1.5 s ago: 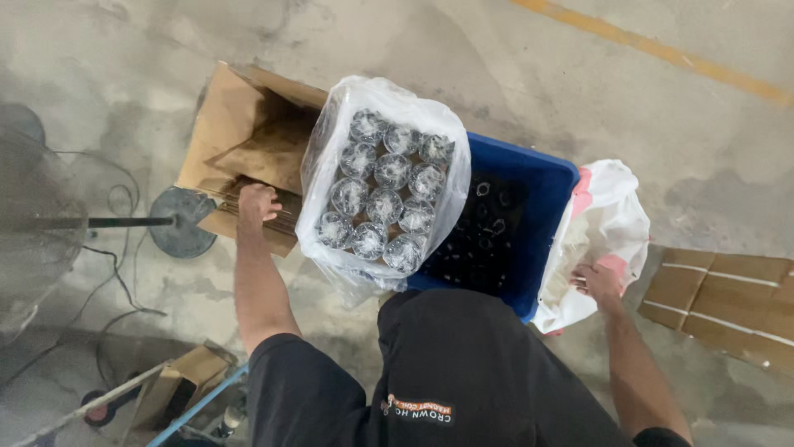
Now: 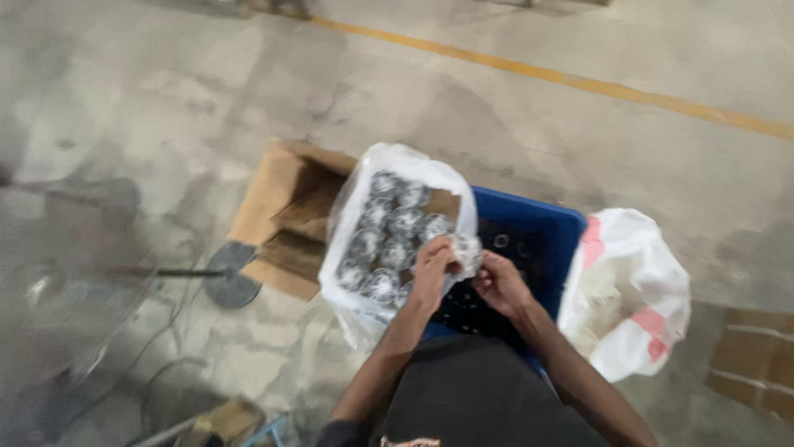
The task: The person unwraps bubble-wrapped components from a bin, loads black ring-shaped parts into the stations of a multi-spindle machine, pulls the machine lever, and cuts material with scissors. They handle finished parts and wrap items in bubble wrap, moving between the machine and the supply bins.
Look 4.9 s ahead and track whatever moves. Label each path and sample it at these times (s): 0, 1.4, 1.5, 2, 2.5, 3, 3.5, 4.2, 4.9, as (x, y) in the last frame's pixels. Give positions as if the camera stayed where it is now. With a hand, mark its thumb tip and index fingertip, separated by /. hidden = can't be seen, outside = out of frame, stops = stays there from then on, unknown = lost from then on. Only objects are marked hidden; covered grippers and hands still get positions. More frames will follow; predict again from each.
plastic-wrapped black ring part: (413, 196) (418, 192) (420, 193) (438, 221) (488, 318) (526, 295) hidden hidden hidden
plastic-wrapped black ring part: (435, 228) (435, 228) (435, 228) (435, 228) (435, 228) (442, 233) (448, 240) (486, 318) (489, 308)
bunch of clear plastic wrappers: hidden (504, 319) (507, 321) (485, 311) (504, 329) (508, 327) (513, 325) (512, 334) (542, 292)
left hand: (453, 252)/(456, 256) (420, 189)/(412, 188) (426, 184)/(415, 182) (416, 204)/(417, 209) (461, 310)/(458, 316) (444, 232)/(432, 233) (430, 233)/(430, 241) (453, 323)/(450, 329) (417, 216)/(409, 218)
right hand: (479, 256)/(470, 258) (491, 290)/(495, 292) (493, 295)/(497, 294) (484, 267)/(473, 255) (496, 296)/(491, 304) (531, 307)/(540, 303) (515, 302)/(514, 306) (507, 299)/(498, 302) (513, 305)/(516, 308)

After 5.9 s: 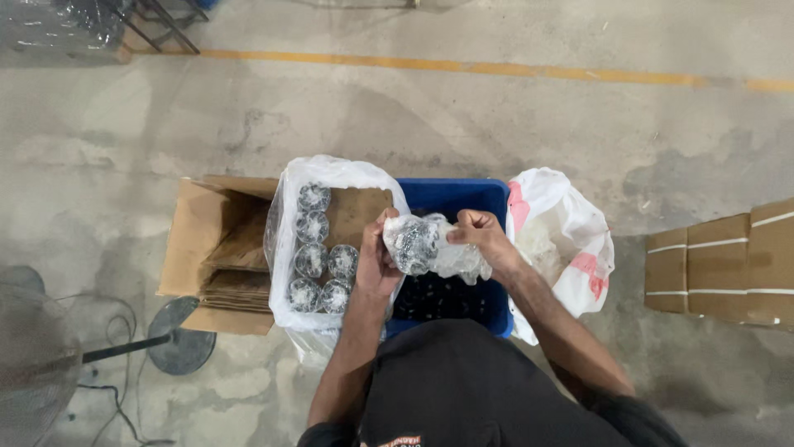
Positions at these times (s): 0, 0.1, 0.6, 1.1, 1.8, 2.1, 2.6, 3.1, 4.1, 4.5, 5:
plastic-wrapped black ring part: (416, 243) (414, 244) (427, 250) (435, 276) (451, 279) (460, 273) (454, 291) (460, 288) hidden hidden hidden
bunch of clear plastic wrappers: (465, 258) (463, 257) (442, 287) (455, 301) (479, 291) (493, 287) (488, 300) (472, 300) (556, 280) hidden hidden
left hand: (384, 219)/(390, 230) (383, 220)/(391, 229) (400, 227)/(409, 234) (417, 256)/(420, 263) (437, 281)/(442, 275) (434, 293)/(447, 279) (437, 300)/(437, 296) (456, 280)/(452, 279) (463, 334)/(464, 324) (446, 326)/(438, 307) (448, 341)/(448, 323)
right hand: (451, 234)/(477, 236) (454, 243)/(477, 239) (444, 240)/(438, 236) (456, 263)/(455, 268) (460, 254)/(463, 264) (484, 243)/(487, 255) (464, 269)/(466, 275) (466, 269)/(468, 272) (542, 278)/(555, 272) (498, 300)/(493, 274) (473, 272)/(475, 260)

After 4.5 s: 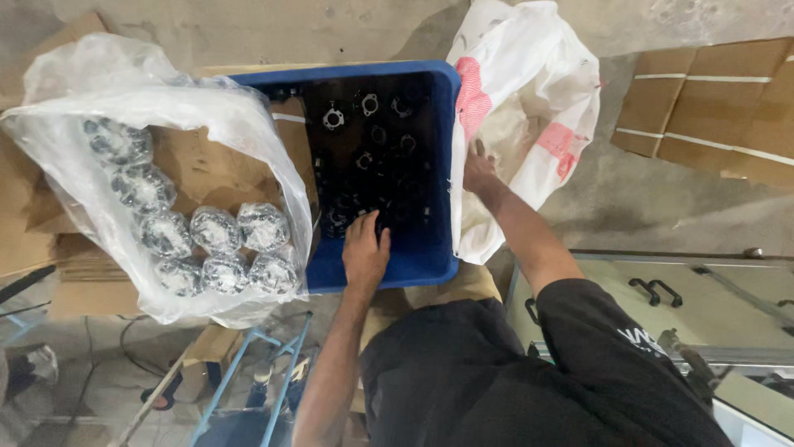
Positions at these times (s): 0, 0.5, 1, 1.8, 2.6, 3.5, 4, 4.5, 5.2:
black ring-shaped stator: hidden hidden hidden hidden hidden (469, 283) (496, 428) outside outside
black ring-shaped stator: hidden hidden hidden (367, 232) (365, 237) (364, 225) (446, 268) (549, 406) (569, 430)
left hand: (387, 230)/(375, 209) (394, 227)/(393, 205) (401, 197)/(394, 193) (367, 236)/(354, 209) (373, 247)/(350, 213) (365, 219)/(355, 202) (448, 269)/(445, 250) (549, 403)/(566, 391) (523, 436)/(555, 444)
right hand: (451, 173)/(446, 136) (421, 133)/(424, 112) (495, 152)/(495, 139) (371, 180)/(374, 164) (338, 169)/(362, 160) (474, 269)/(468, 265) (502, 422)/(493, 411) (558, 442)/(562, 445) (534, 439)/(530, 428)

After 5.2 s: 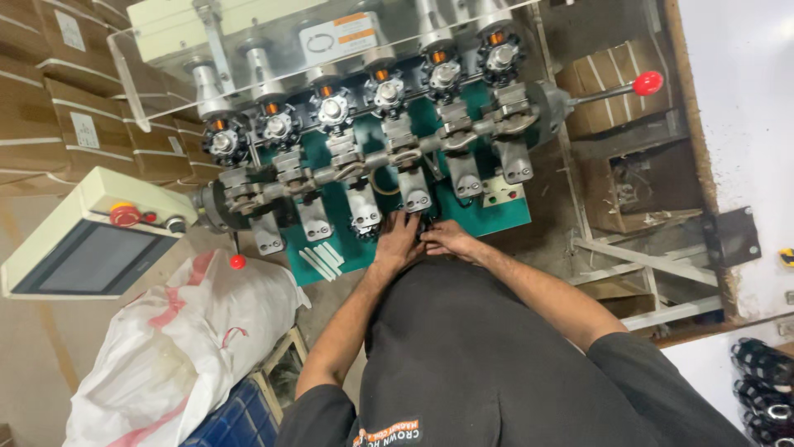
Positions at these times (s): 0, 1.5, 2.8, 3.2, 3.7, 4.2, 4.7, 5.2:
black ring-shaped stator: (419, 228) (512, 178) stops
black ring-shaped stator: hidden (460, 209) (468, 198) (464, 192) stops
black ring-shaped stator: hidden hidden (407, 221) (422, 225) (411, 220) (417, 206) stops
left hand: (421, 244)/(417, 203) (417, 186)/(439, 185) (452, 182)/(460, 181) (436, 236)/(425, 203) (371, 210)/(392, 195) (401, 175)/(437, 175) (385, 233)/(364, 204) (346, 211)/(363, 202)
right hand: (419, 232)/(416, 233) (448, 213)/(443, 218) (470, 221)/(464, 216) (441, 225)/(438, 225) (421, 226)/(419, 228) (428, 216)/(424, 218) (403, 226)/(400, 228) (387, 229)/(386, 233)

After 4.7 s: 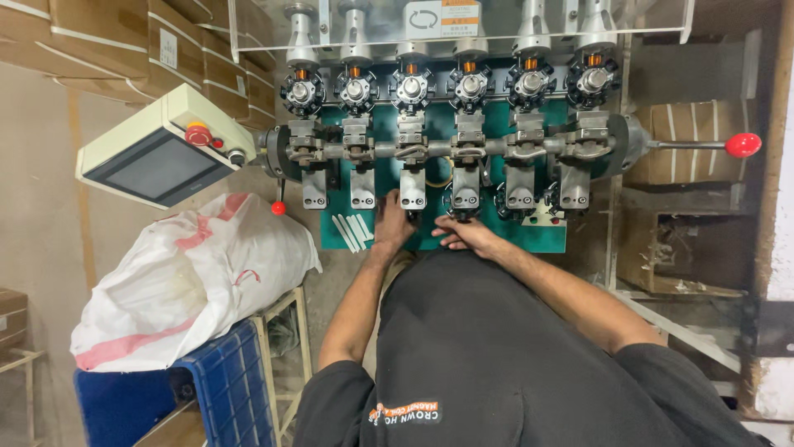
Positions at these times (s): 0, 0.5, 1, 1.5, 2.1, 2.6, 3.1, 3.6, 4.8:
black ring-shaped stator: (408, 214) (416, 209) (421, 208) (420, 204) (413, 198) stops
black ring-shaped stator: hidden hidden hidden hidden (369, 228) (337, 205) (364, 199) stops
black ring-shaped stator: hidden hidden hidden hidden hidden hidden (414, 208) (430, 219) (345, 188)
left hand: (420, 221)/(408, 187) (390, 189)/(408, 185) (410, 185)/(438, 190) (430, 219)/(419, 191) (348, 185)/(376, 201) (372, 167)/(405, 173) (388, 192)/(390, 184) (435, 224)/(423, 201) (337, 162)/(366, 165)
right hand: (440, 220)/(435, 221) (424, 218)/(421, 221) (433, 231)/(429, 226) (456, 236)/(451, 235) (392, 221)/(390, 225) (394, 210)/(390, 209) (419, 254)/(415, 251) (436, 235)/(431, 214) (372, 181)/(347, 197)

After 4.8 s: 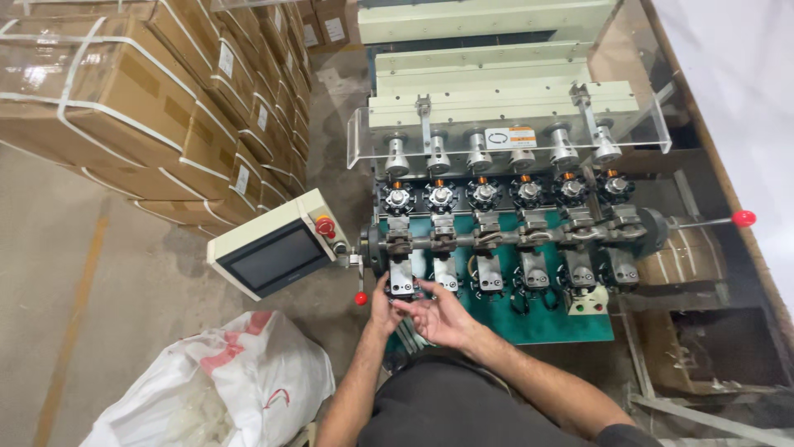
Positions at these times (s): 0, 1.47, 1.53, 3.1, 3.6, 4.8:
black ring-shaped stator: (402, 289) hidden hidden (407, 202) stops
masking tape roll: (483, 274) (483, 274) (483, 274) (483, 274) (437, 341) (455, 380)
six-station rotating fixture with long red-knob lever: (509, 238) (483, 250) (477, 249) (487, 241) stops
left hand: (388, 269)/(414, 271) (327, 283)/(329, 287) (326, 283)/(330, 286) (431, 361)/(427, 359) (415, 315)/(444, 337) (465, 373)/(466, 375)
right hand: (430, 280)/(405, 296) (651, 272)/(661, 272) (642, 270)/(651, 267) (518, 282)/(498, 277) (449, 353)/(442, 350) (453, 366)/(466, 362)

